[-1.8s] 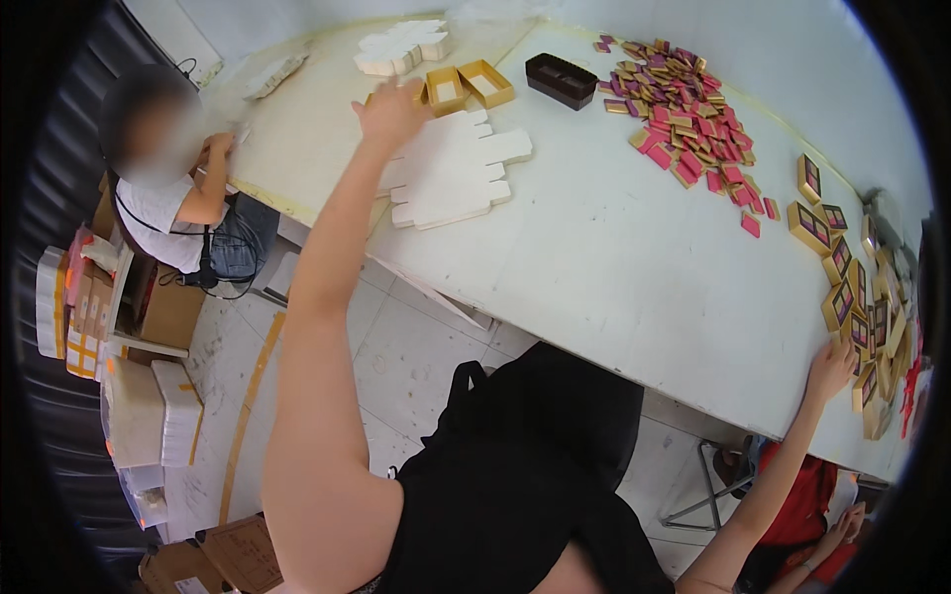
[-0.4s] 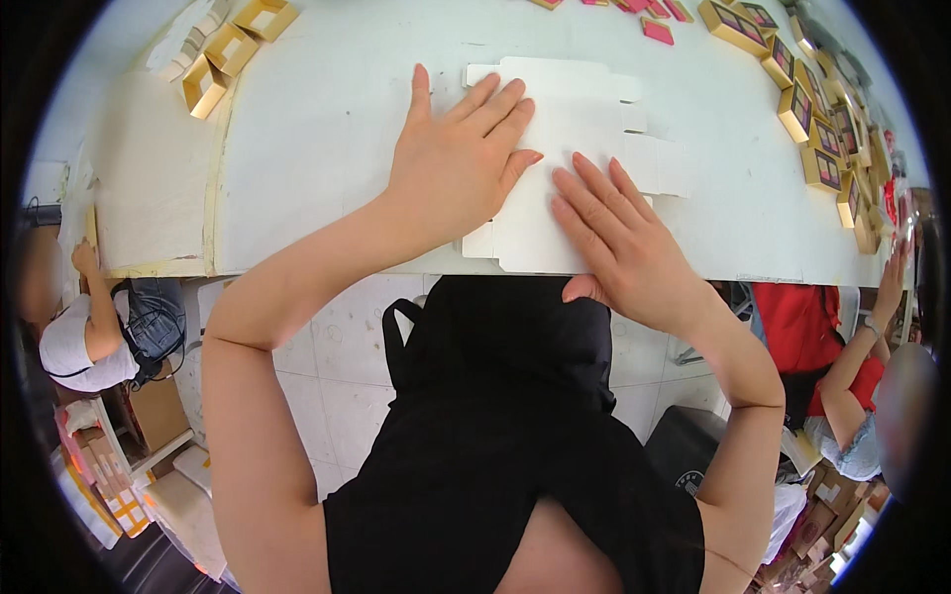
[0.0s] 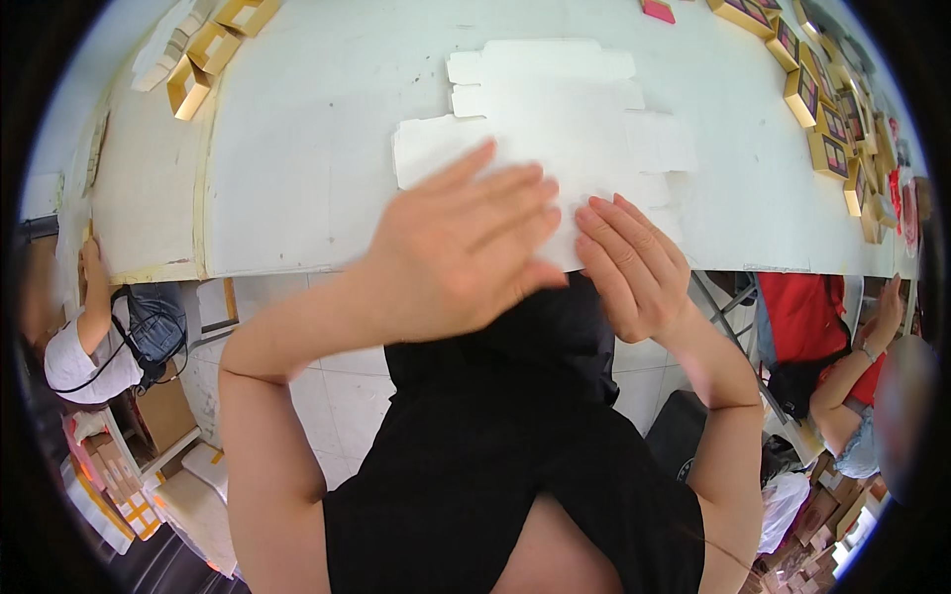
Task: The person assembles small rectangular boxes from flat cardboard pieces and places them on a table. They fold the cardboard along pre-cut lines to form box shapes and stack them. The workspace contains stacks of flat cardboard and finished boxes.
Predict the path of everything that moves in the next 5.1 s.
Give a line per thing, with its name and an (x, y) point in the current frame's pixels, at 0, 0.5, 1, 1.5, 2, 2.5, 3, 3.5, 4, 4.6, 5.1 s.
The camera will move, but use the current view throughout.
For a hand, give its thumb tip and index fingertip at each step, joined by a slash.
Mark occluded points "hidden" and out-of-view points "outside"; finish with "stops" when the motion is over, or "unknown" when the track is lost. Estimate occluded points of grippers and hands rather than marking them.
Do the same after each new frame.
gold and white cardboard box: (553, 171) (556, 192) (553, 193) (599, 133) (563, 183) (574, 209) (588, 255) (590, 235) (579, 159) (571, 183) (574, 172)
left hand: (546, 269)/(552, 214) (538, 247)/(557, 219) (557, 254)/(540, 232) (478, 79)/(487, 92) (588, 154)/(565, 137) (600, 172)/(582, 155) (601, 208)/(595, 197) (612, 203)/(595, 189) (625, 160)/(626, 141) (521, 241)/(567, 221) (535, 237)/(539, 218)
right hand: (581, 253)/(587, 234) (592, 232)/(602, 208) (596, 255)/(596, 242) (583, 339)/(579, 313) (599, 232)/(602, 216) (611, 265)/(606, 252) (617, 310)/(598, 281) (616, 305)/(607, 282) (624, 218)/(616, 200) (638, 245)/(620, 236) (608, 247)/(619, 230)

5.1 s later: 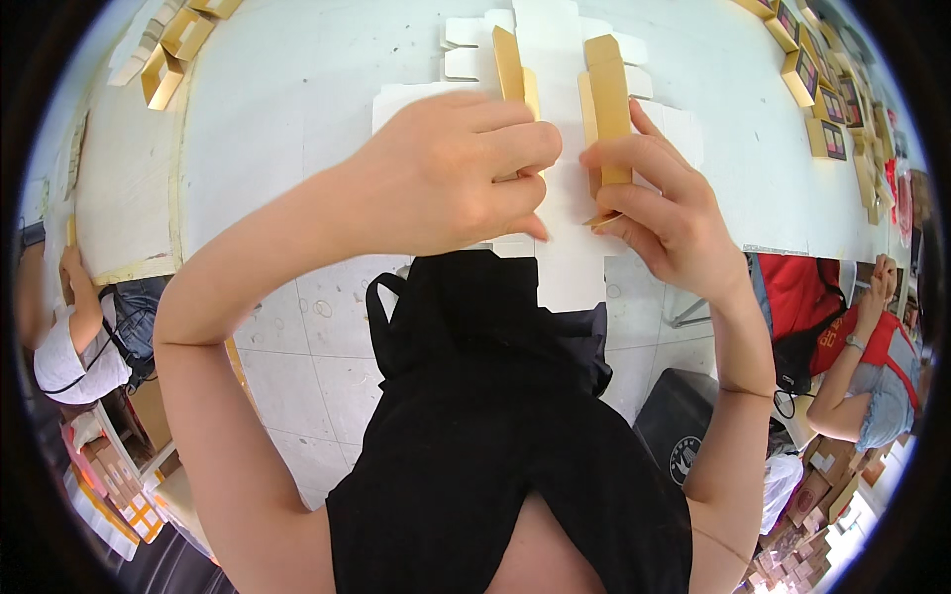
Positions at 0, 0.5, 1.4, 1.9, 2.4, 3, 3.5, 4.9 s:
stack of flat white cardboard blanks: (535, 119) (535, 119) (535, 119) (535, 119) (535, 119) (535, 119) (535, 119) (553, 131)
gold and white cardboard box: (563, 146) (566, 136) (567, 122) (529, 102) (583, 146) (594, 126) (601, 120) outside
left hand: (521, 212)/(525, 192) (544, 243)/(547, 209) (562, 59)/(592, 42) (529, 63)/(539, 48) (523, 238)/(526, 200) (564, 215)/(565, 206) (598, 219)/(594, 186) (352, 43)/outside
right hand: (601, 222)/(612, 205) (606, 215)/(587, 186) (579, 198)/(580, 184) (617, 174)/(632, 167) (643, 149)/(597, 99) (614, 204)/(622, 187) (677, 229)/(617, 187) (638, 216)/(652, 97)

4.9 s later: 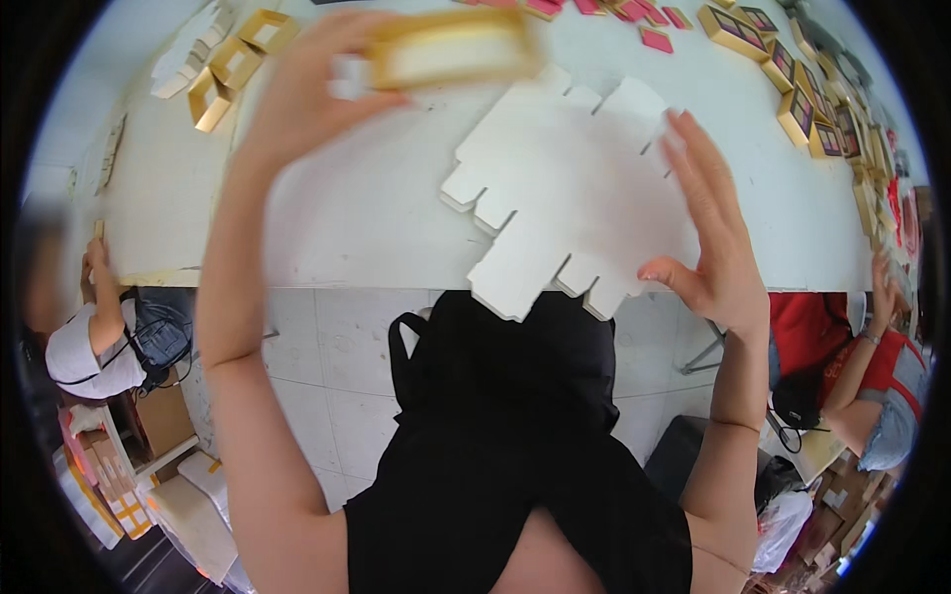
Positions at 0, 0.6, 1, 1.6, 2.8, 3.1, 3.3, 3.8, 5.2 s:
gold and white cardboard box: (450, 52) (322, 75) stops
gold and white cardboard box: (565, 187) (560, 186) (563, 187) (567, 172) (587, 226) (587, 216) (588, 219) (596, 200) (589, 215)
left hand: (395, 100)/(393, 23) (529, 281)/(552, 242) (521, 261)/(547, 236) (558, 224)/(583, 205) (624, 166)/(606, 162) (598, 167)/(610, 155) (599, 164)/(614, 160) (560, 171)/(569, 144) (559, 278)/(577, 260)
right hand: (638, 263)/(648, 158) (585, 310)/(571, 259) (594, 286)/(590, 246) (618, 231)/(619, 199) (620, 312)/(623, 284) (616, 245)/(619, 233) (602, 278)/(601, 258) (615, 227)/(600, 209) (592, 286)/(610, 272)

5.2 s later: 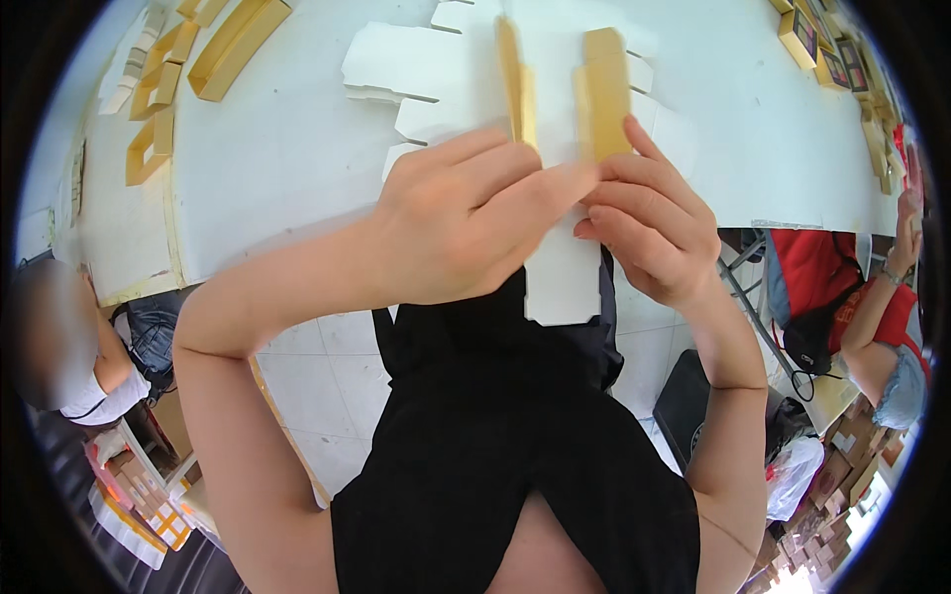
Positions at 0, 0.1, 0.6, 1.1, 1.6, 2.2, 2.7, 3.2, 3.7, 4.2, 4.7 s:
gold and white cardboard box: (560, 141) (563, 142) (561, 125) (568, 116) (568, 113) (576, 153) (591, 121) (595, 106) (590, 100) (592, 95) (556, 95)
left hand: (531, 220)/(549, 197) (530, 228)/(550, 205) (551, 210)/(562, 194) (552, 74)/(578, 50) (568, 60)/(554, 60) (484, 217)/(520, 165) (517, 218)/(553, 183) (597, 152)/(599, 143) (540, 31)/(542, 21) (557, 35)/(563, 25) (474, 85)/(533, 21)
right hand: (573, 226)/(592, 208) (579, 218)/(586, 204) (645, 223)/(597, 175) (581, 213)/(572, 193) (555, 203)/(573, 194) (605, 226)/(596, 188) (569, 199)/(599, 197) (604, 213)/(631, 133) (582, 186)/(598, 181) (574, 189)/(599, 171) (607, 183)/(622, 163)

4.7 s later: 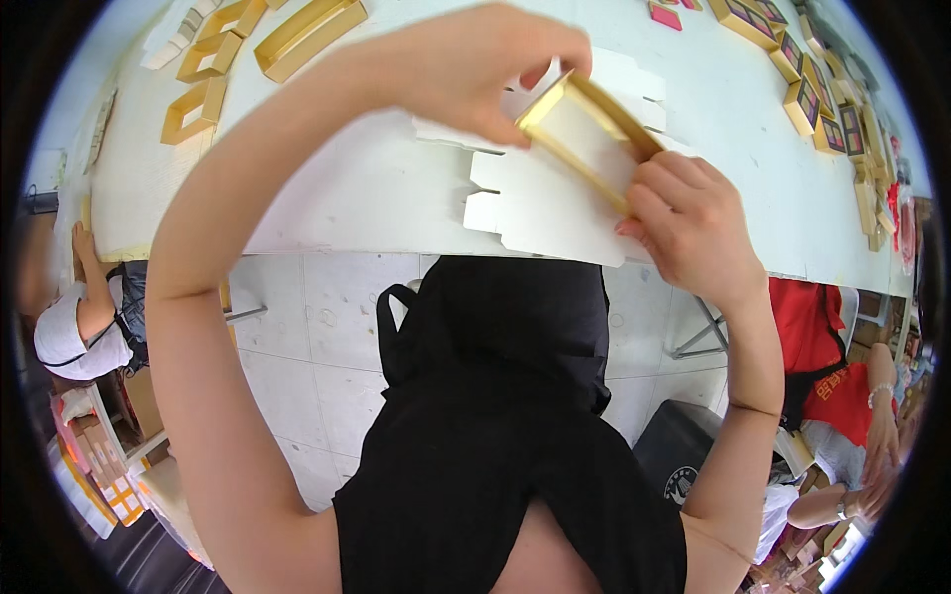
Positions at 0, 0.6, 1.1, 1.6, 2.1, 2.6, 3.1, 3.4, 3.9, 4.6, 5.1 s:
stack of flat white cardboard blanks: (542, 171) (542, 171) (562, 151) (566, 181) stops
gold and white cardboard box: (591, 141) (383, 79) (286, 92) stops
gold and white cardboard box: hidden (541, 141) (563, 149) (567, 129) (564, 122) (617, 28) (572, 141) (558, 131) (563, 127) (596, 171) (621, 214)
left hand: (523, 120)/(584, 74) (339, 152)/(316, 73) (454, 205)/(460, 133) (560, 150)/(561, 133) (553, 156)/(536, 141) (647, 19)/(620, 10) (588, 102)/(579, 91) (581, 93)/(575, 88) (571, 95)/(576, 88) (529, 117)/(525, 106) (480, 77)/(489, 74)
right hand: (623, 223)/(638, 206) (583, 241)/(595, 122) (608, 268)/(591, 200) (608, 180)/(610, 149) (601, 148)/(592, 136) (654, 54)/(640, 8) (630, 210)/(615, 184) (603, 178)/(587, 133) (595, 183)/(581, 153) (692, 154)/(659, 132) (653, 212)/(670, 147)

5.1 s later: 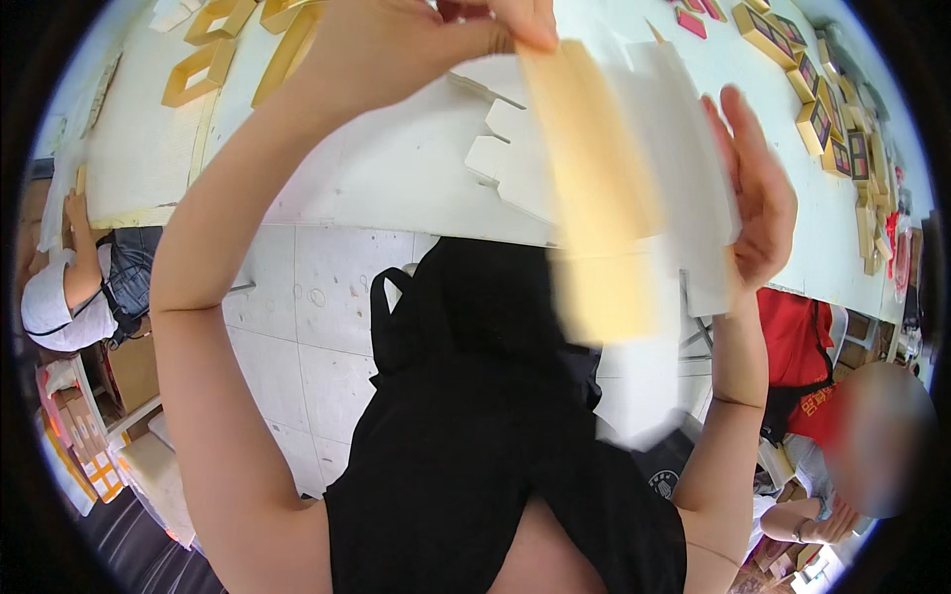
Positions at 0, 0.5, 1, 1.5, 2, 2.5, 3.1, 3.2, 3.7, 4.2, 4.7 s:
gold and white cardboard box: (642, 208) (585, 180) (602, 169) (601, 157) (597, 147) (593, 193) (611, 176) (610, 168) (616, 156) (618, 160) (613, 149)
left hand: (514, 58)/(526, 55) (518, 241)/(521, 193) (541, 262)/(566, 224) (571, 206)/(583, 184) (631, 100)/(621, 94) (567, 150)/(612, 137) (544, 212)/(555, 186) (541, 217)/(551, 199) (559, 238)/(587, 210) (626, 145)/(630, 134) (601, 192)/(617, 145)
right hand: (670, 210)/(696, 148) (593, 243)/(619, 222) (618, 236)/(621, 222) (618, 246)/(640, 163) (572, 230)/(585, 218) (695, 184)/(678, 167) (579, 264)/(622, 250) (577, 240)/(619, 241) (595, 240)/(617, 235) (599, 232)/(615, 183) (619, 217)/(635, 187)

